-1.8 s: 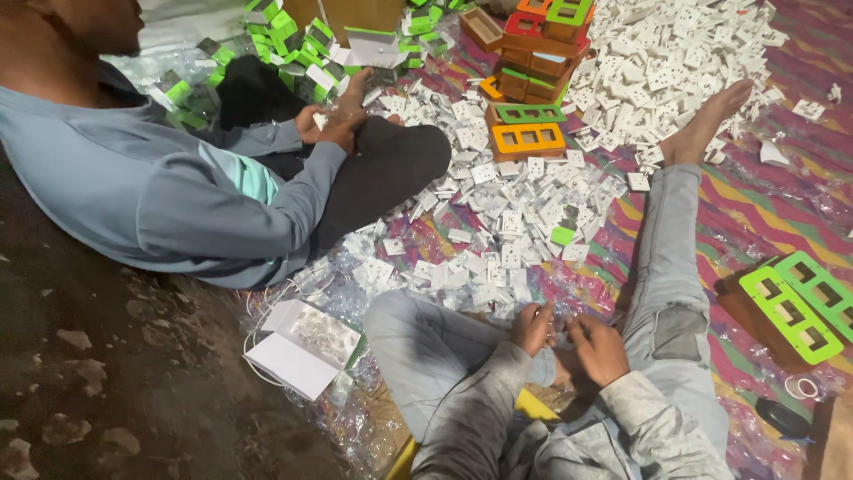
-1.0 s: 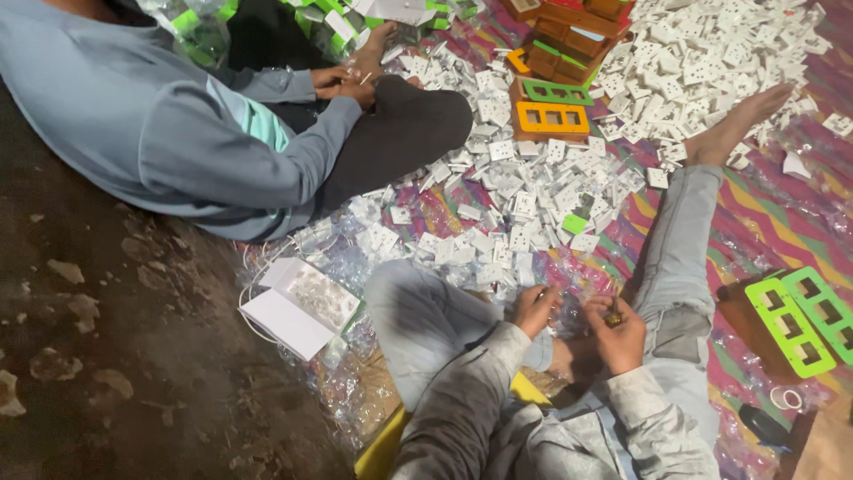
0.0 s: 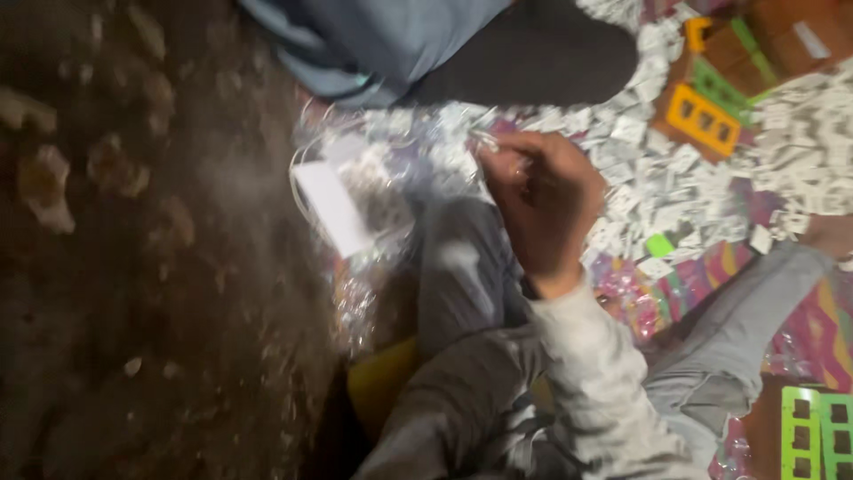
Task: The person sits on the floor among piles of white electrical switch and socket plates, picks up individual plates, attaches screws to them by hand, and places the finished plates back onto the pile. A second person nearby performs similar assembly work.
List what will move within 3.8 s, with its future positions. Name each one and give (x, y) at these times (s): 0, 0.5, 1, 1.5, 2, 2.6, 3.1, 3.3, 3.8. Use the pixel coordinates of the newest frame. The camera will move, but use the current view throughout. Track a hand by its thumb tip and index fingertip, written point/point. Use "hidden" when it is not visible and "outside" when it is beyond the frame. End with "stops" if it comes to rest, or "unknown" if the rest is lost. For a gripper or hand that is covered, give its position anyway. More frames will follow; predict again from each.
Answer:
white socket plate: (485, 140) (565, 245) (597, 325) (571, 325) hidden hidden (570, 313) (605, 291) (565, 275)
left hand: (625, 300)/(623, 317) (604, 261)/(625, 274) (612, 285)/(621, 306) (556, 268)/(554, 274) (544, 253)/(548, 270) (524, 236)/(532, 251) (544, 258)/(541, 271) (569, 286)/(565, 289) (565, 265)/(569, 276)
right hand: (477, 157)/(493, 139) (555, 245)/(561, 236) (602, 319)/(621, 310) (597, 318)/(583, 311) (642, 297)/(633, 295) (552, 332)/(546, 313) (577, 317)/(588, 311) (613, 305)/(631, 302) (613, 315)/(613, 300)

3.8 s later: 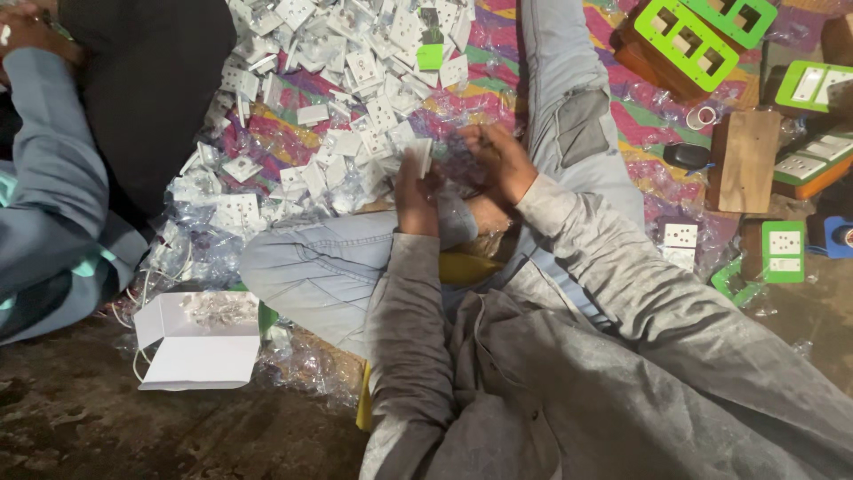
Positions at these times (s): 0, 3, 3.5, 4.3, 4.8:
white socket plate: (420, 156) (478, 159) (468, 154) (470, 166) (471, 172)
small yellow-handled screwdriver: hidden hidden (511, 154) (491, 165) (485, 161)
right hand: (470, 146)/(459, 134) (488, 143)/(497, 142) (470, 160)/(486, 145) (496, 166)/(474, 163) (477, 158)/(475, 146)

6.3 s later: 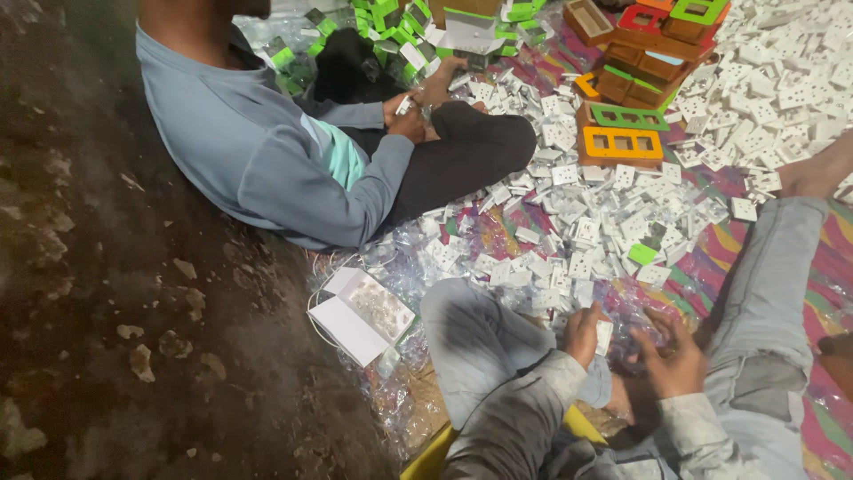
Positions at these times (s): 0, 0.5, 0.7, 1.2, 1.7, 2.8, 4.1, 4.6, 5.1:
white socket plate: (602, 337) (611, 333) (614, 338) (611, 336) hidden hidden (571, 330) (550, 318) (565, 323)
small yellow-handled screwdriver: hidden hidden hidden hidden (638, 350) (648, 345) (679, 335) hidden hidden
left hand: (593, 302)/(607, 321) (603, 309)/(601, 321) (606, 312)/(599, 321) (601, 309)/(598, 316) (616, 315)/(604, 313) (620, 317)/(612, 320) (563, 322)/(566, 294) (542, 315)/(550, 282) (560, 329)/(575, 277)
right hand: (634, 333)/(649, 315) (614, 346)/(619, 329) (612, 349)/(620, 339) (614, 349)/(619, 335) (624, 342)/(629, 334) (634, 337)/(632, 340) (665, 333)/(653, 337) (655, 338)/(667, 323) (633, 344)/(657, 308)

